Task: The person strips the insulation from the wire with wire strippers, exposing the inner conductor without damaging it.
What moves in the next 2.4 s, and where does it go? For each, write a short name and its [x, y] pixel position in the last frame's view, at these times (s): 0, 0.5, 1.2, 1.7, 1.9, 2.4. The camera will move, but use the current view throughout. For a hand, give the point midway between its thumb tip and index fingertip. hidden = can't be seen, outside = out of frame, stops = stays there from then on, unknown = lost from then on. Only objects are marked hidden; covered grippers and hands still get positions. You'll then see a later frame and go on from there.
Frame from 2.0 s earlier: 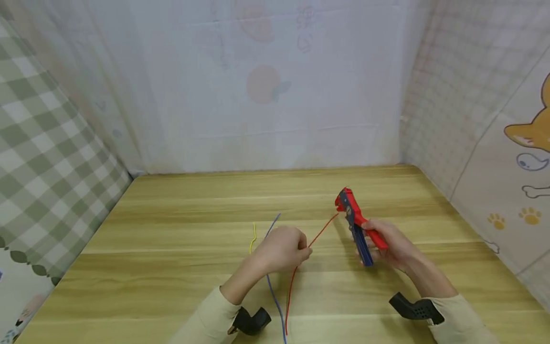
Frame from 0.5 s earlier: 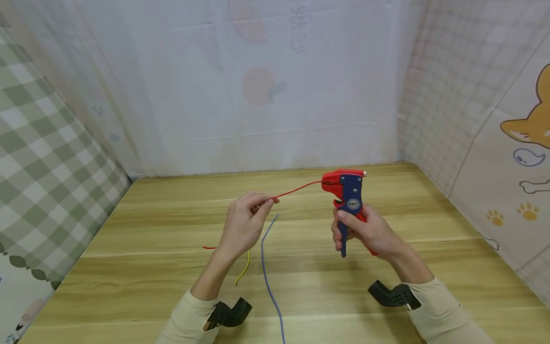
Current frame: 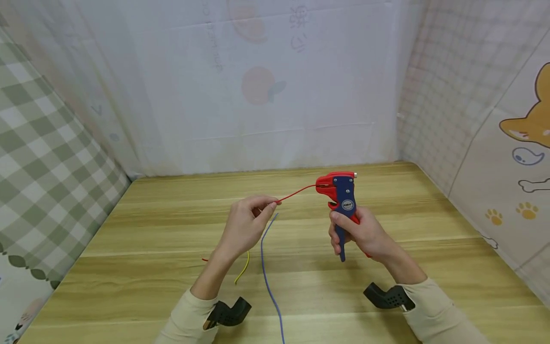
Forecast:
red and blue wire stripper: [346, 205] [341, 205] [362, 192] [354, 194] stops
red wire: [258, 210] [261, 224] [296, 258] [300, 271] [301, 271] [294, 273]
left hand: [283, 206] [281, 218] [301, 238] [298, 255] stops
right hand: [338, 221] [336, 221] [355, 198] [347, 202] stops

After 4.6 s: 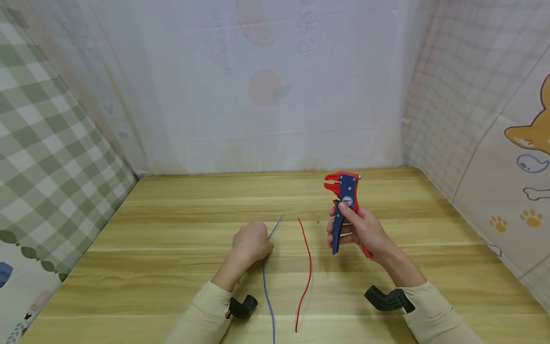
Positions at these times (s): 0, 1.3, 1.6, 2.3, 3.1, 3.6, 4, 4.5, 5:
blue wire: hidden [258, 276] [254, 266] [227, 205] [241, 209] [245, 211] [244, 212] [245, 227] [247, 231]

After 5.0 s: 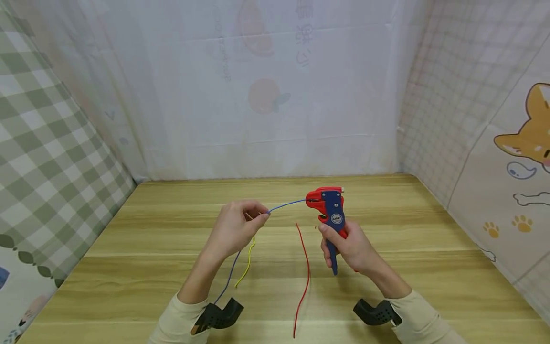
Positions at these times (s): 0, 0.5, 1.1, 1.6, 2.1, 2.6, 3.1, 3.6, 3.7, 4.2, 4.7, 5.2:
red and blue wire stripper: [336, 219] [335, 220] [335, 221] [336, 220] [337, 220] [335, 221] [336, 221] [340, 215] [342, 214] [353, 205] stops
blue wire: [245, 235] [244, 236] [244, 235] [243, 235] [243, 235] [241, 235] [240, 234] [247, 249] [248, 256] [271, 264] [278, 280] [275, 283]
left hand: [273, 218] [273, 219] [271, 220] [272, 220] [271, 220] [270, 220] [269, 220] [272, 223] [273, 223] [283, 228] [283, 237] [280, 243]
right hand: [327, 234] [324, 238] [323, 240] [324, 239] [324, 237] [324, 237] [326, 239] [330, 233] [331, 229] [341, 216] stops

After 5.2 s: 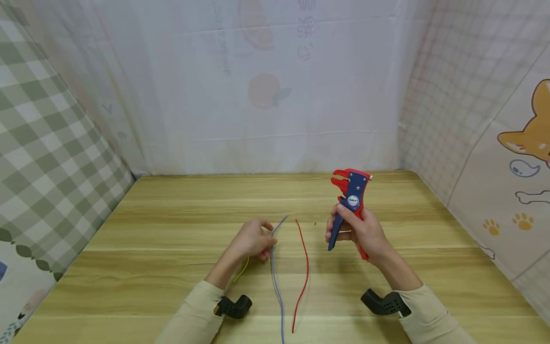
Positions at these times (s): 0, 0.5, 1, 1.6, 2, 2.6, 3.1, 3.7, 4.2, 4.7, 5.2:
red and blue wire stripper: [353, 203] [351, 203] [351, 202] [350, 203] [351, 203] [331, 218] [329, 221] [326, 223] [328, 223] [328, 223] [328, 219]
short yellow wire: [248, 258] [248, 258] [248, 258] [245, 251] [243, 213] [258, 210] [265, 209] stops
left hand: [279, 240] [276, 246] [257, 235] [249, 243] [257, 219] [278, 210] [279, 208] [282, 206] [282, 207] [282, 209] [280, 211]
right hand: [341, 212] [340, 213] [341, 211] [340, 212] [339, 213] [322, 232] stops

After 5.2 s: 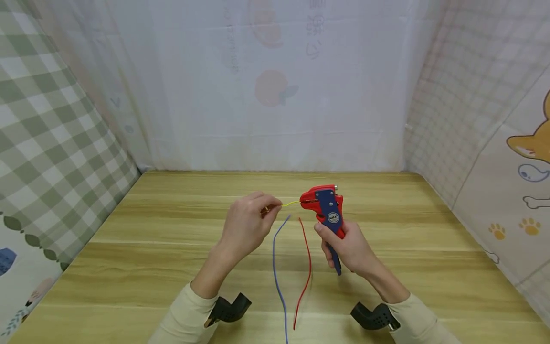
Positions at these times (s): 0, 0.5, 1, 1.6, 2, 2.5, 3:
red and blue wire stripper: [333, 218] [347, 207] [353, 202] [345, 217] [349, 229] [353, 238] [352, 240]
short yellow wire: [274, 207] [259, 206] [261, 239] [266, 245] stops
left hand: [284, 209] [273, 209] [269, 232] [263, 238] stops
right hand: [324, 233] [337, 217] [353, 202] [343, 215] [349, 230] [356, 243] [357, 246]

